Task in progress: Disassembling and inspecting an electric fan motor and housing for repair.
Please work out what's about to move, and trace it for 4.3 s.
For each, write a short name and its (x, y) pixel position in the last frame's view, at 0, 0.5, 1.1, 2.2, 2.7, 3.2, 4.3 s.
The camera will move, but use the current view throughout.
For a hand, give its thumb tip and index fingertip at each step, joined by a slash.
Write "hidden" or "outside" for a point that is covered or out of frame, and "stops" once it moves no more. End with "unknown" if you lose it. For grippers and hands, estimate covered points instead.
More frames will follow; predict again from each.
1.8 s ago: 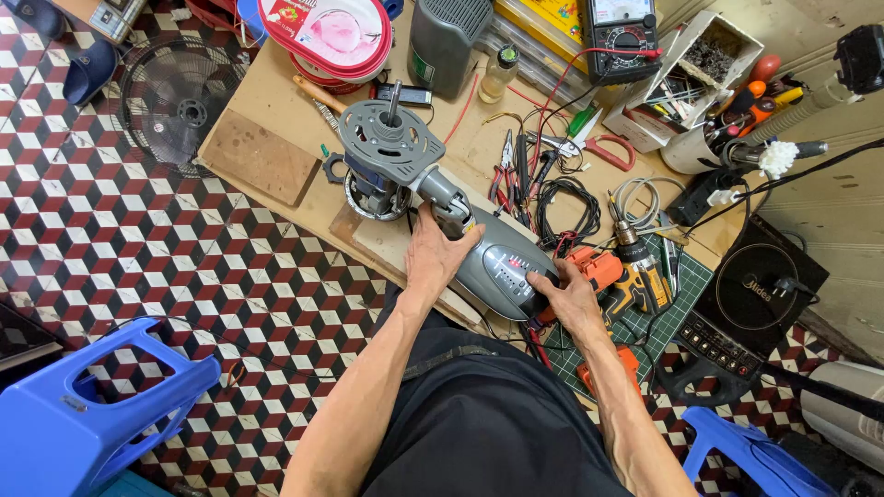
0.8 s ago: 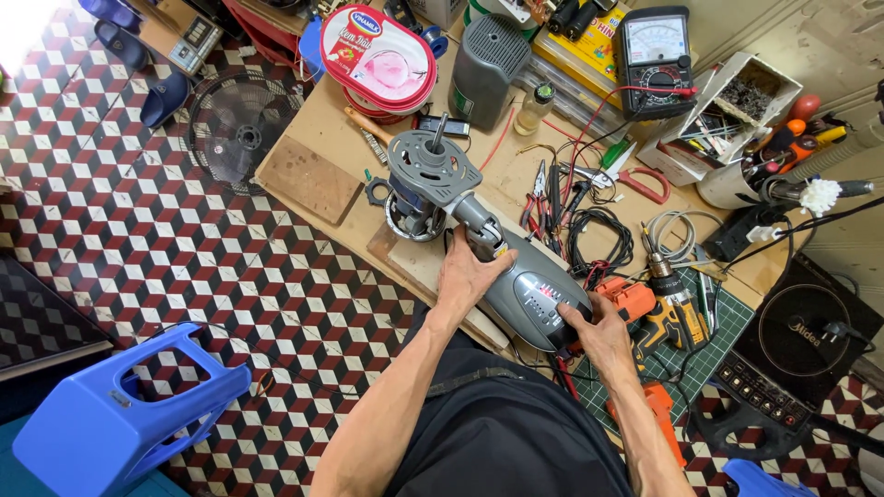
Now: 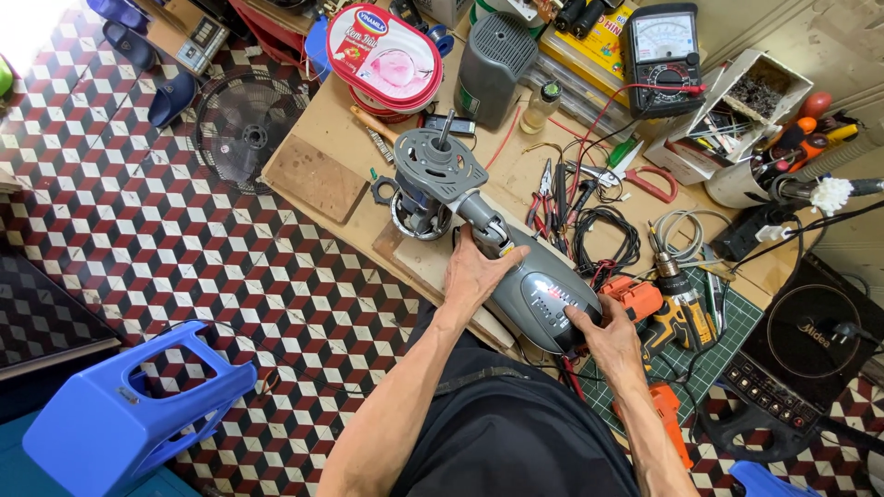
right hand: (568, 311)/(600, 297) (574, 312)/(610, 297) (600, 306)/(610, 296) (597, 307)/(615, 296) (604, 306)/(614, 294) stops

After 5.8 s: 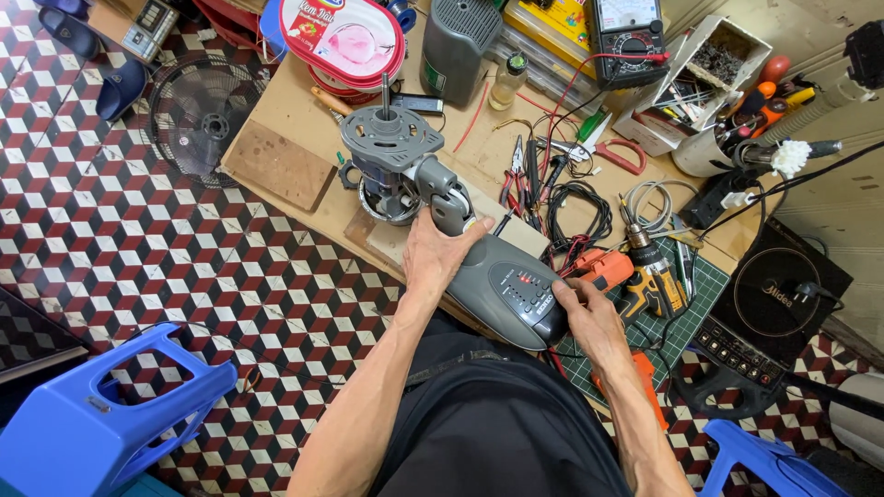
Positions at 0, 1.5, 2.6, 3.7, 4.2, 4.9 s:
left hand: (490, 224)/(441, 203) (481, 227)/(435, 216) (484, 228)/(440, 218) stops
right hand: (558, 284)/(564, 282) (541, 287)/(562, 286) (546, 298)/(572, 279) (540, 301)/(566, 282) stops

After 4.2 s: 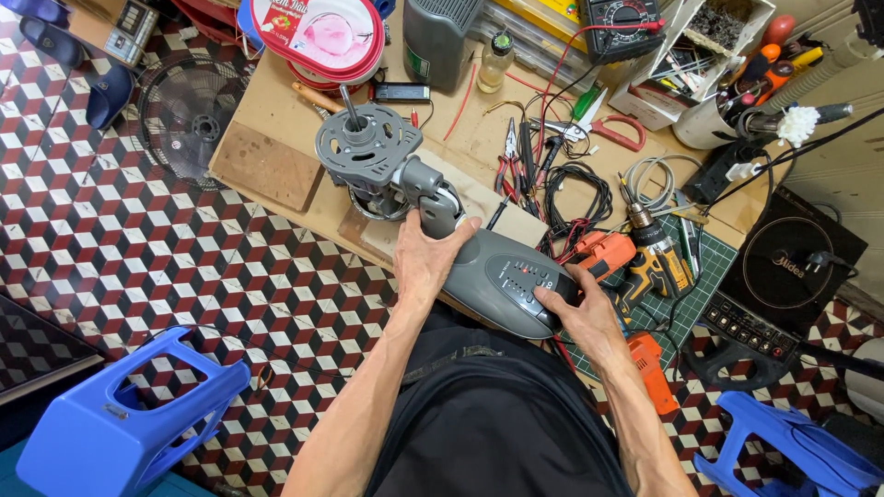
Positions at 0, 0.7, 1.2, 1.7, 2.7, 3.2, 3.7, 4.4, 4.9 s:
right hand: (537, 292)/(563, 270) (538, 293)/(566, 271) (538, 294)/(566, 272) (538, 294)/(565, 272) (547, 288)/(568, 272) (557, 287)/(565, 270) (552, 288)/(565, 271) (530, 303)/(567, 271) (529, 301)/(566, 271)

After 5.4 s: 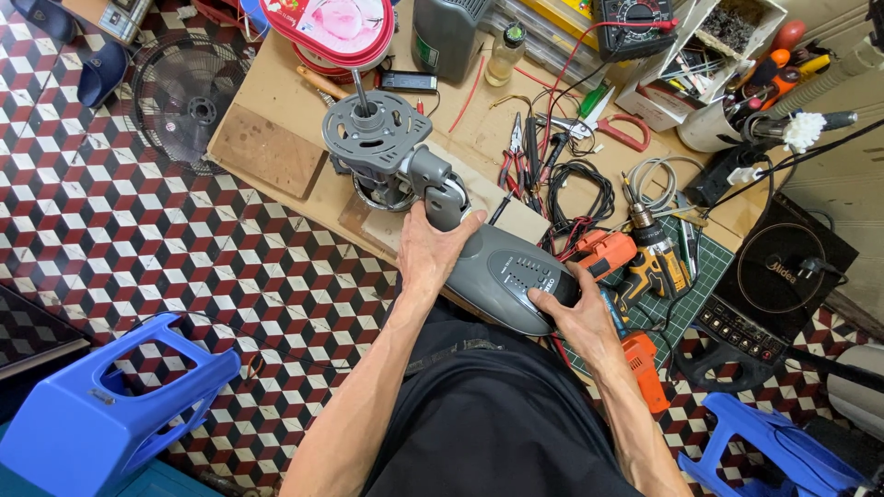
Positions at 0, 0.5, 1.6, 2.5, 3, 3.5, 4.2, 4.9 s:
right hand: (531, 294)/(567, 266) (541, 288)/(569, 266) (538, 292)/(568, 269) (556, 266)/(560, 270) (547, 268)/(557, 275) (546, 268)/(558, 273) (564, 262)/(560, 268) (560, 264)/(556, 271)

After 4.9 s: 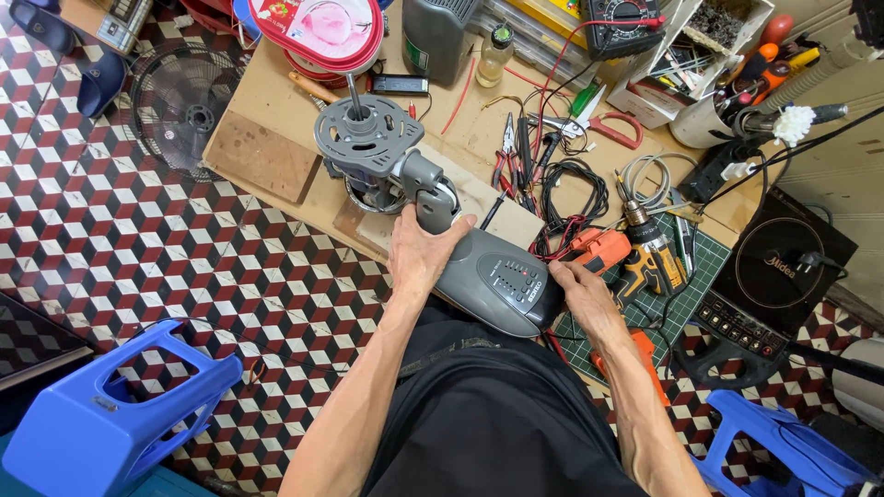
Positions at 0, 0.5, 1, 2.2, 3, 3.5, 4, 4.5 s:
right hand: (554, 263)/(551, 270) (554, 264)/(548, 272) (552, 266)/(548, 271) (550, 268)/(547, 270) (547, 271)/(546, 269) (534, 277)/(544, 272) (540, 276)/(543, 269) (541, 275)/(543, 269)

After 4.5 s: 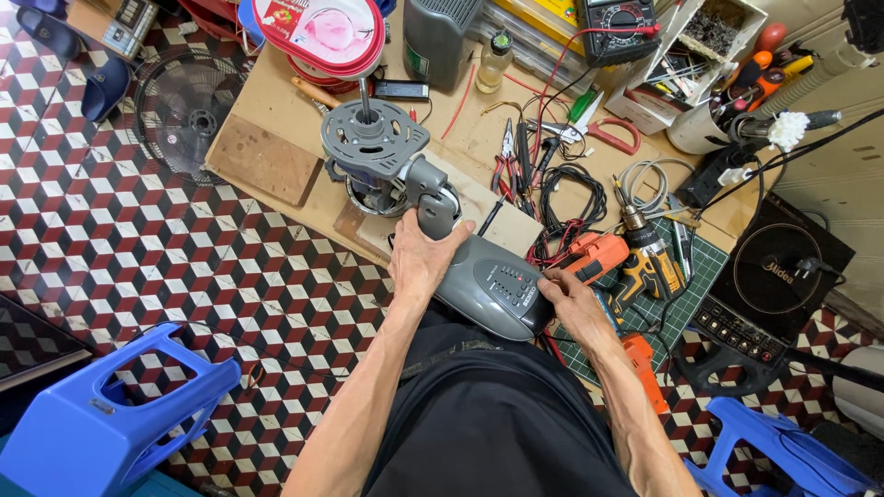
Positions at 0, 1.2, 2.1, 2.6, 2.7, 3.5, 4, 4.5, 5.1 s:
gray fan motor and base assembly: (438, 217) (441, 216) (411, 222) (411, 231) (399, 227) (409, 229) stops
left hand: (472, 229)/(422, 211) (464, 231)/(412, 206) (304, 163)/(290, 143) (318, 144)/(313, 116) (315, 143)/(314, 119) (318, 134)/(326, 114) stops
right hand: (542, 280)/(544, 274) (542, 281)/(556, 271) (511, 269)/(525, 260) (502, 297)/(513, 288) (513, 309)/(523, 298) (515, 371)/(489, 354) (523, 357)/(503, 338) (520, 355)/(504, 337) (509, 352)/(496, 339)

